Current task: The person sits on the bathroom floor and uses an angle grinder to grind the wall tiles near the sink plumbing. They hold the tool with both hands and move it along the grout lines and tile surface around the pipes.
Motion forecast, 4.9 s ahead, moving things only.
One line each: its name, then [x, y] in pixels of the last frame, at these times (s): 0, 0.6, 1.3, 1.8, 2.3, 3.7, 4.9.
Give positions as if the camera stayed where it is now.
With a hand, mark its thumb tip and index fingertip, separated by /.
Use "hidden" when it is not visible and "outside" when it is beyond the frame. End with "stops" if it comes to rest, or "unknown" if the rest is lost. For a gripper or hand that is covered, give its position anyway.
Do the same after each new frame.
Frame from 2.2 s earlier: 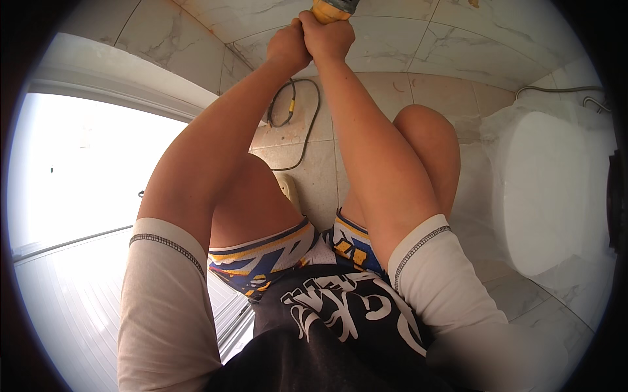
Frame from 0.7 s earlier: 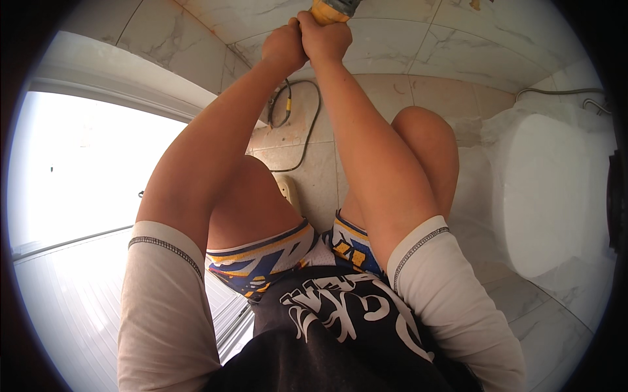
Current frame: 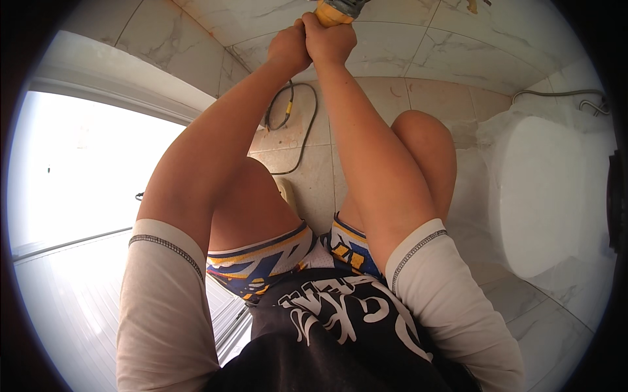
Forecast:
left hand: [314, 47]/[301, 33] [315, 49]/[303, 34] [313, 48]/[301, 34] [311, 49]/[299, 33] [320, 45]/[307, 29] [298, 42]/[287, 28] [314, 44]/[309, 30]
right hand: [307, 14]/[326, 19] [309, 14]/[328, 22] [306, 17]/[325, 23] [304, 17]/[323, 24] [313, 13]/[331, 21] [295, 7]/[309, 17] [317, 10]/[331, 19]

